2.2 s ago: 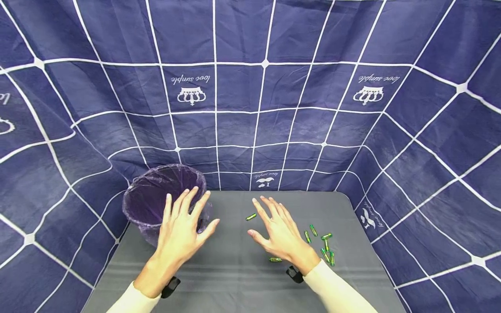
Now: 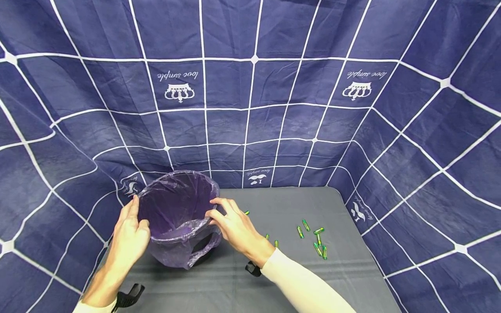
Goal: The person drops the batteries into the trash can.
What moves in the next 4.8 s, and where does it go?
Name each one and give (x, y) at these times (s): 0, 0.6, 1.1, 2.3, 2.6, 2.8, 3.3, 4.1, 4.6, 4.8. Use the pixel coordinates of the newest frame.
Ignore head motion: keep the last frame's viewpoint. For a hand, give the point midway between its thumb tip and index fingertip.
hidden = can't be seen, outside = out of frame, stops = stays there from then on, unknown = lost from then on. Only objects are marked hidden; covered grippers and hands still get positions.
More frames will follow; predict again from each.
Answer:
trash can with purple liner: (179, 217) (191, 224) (193, 224) (193, 228) stops
left hand: (131, 207) (144, 212) (156, 208) (157, 209) unknown
right hand: (202, 222) (214, 231) (215, 229) (220, 230) (238, 216) (246, 211) (243, 214) (245, 222) (248, 218) (250, 215)

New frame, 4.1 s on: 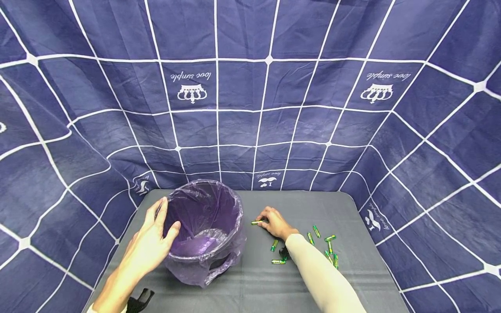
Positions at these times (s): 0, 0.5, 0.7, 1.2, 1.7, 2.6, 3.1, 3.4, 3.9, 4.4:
green and gold battery: (256, 223) (259, 219) (261, 215) (264, 199) (254, 185) (209, 191) (198, 196) (204, 238) stops
left hand: (166, 210) (167, 211) (167, 211) (166, 208) (168, 209) (169, 209) (170, 208) (169, 207) (172, 204) (179, 198)
right hand: (254, 225) (257, 222) (259, 218) (263, 203) (253, 187) (205, 192) (196, 196) (204, 196) (227, 195) (255, 205)

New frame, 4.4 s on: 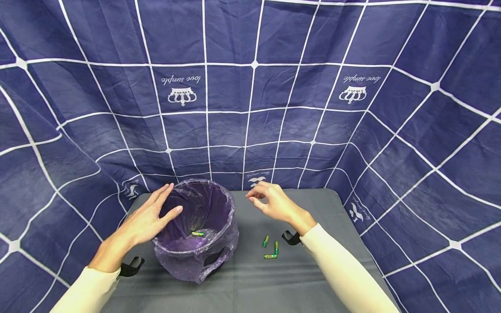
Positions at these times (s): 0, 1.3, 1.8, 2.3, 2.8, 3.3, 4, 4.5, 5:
green and gold battery: (265, 241) (265, 241) (264, 241) (264, 241) (264, 241) (259, 229) (250, 206) (239, 186) (210, 178)
right hand: (245, 200) (262, 246) (260, 248) (259, 248) (258, 247) (254, 234) (245, 210) (233, 189) (202, 182)

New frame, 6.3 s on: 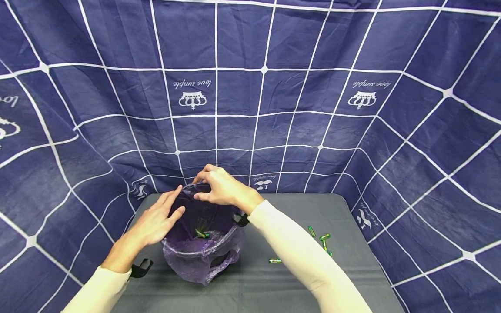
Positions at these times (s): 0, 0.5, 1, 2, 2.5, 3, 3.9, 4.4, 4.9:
green and gold battery: (281, 253) (281, 253) (281, 253) (281, 253) (281, 253) (281, 253) (282, 245) (281, 245) (280, 240)
right hand: (189, 191) (202, 189) (218, 191) (258, 218) (273, 240) (277, 253) (279, 252) (278, 252) (276, 248)

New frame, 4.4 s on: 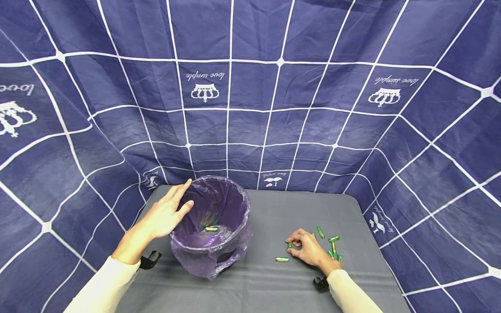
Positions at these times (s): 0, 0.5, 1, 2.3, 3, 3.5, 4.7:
green and gold battery: (290, 246) (289, 241) (285, 232) (251, 187) (219, 178) (212, 179) (219, 234)
right hand: (285, 251) (283, 247) (280, 237) (246, 190) (211, 181) (204, 181) (225, 190)

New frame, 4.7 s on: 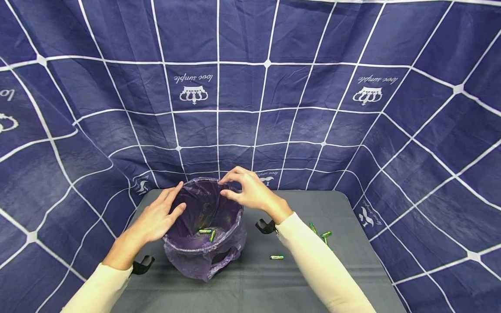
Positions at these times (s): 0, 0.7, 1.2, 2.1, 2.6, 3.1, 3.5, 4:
right hand: (217, 190) (240, 203) (251, 224) (268, 255) (271, 260) (270, 257) stops

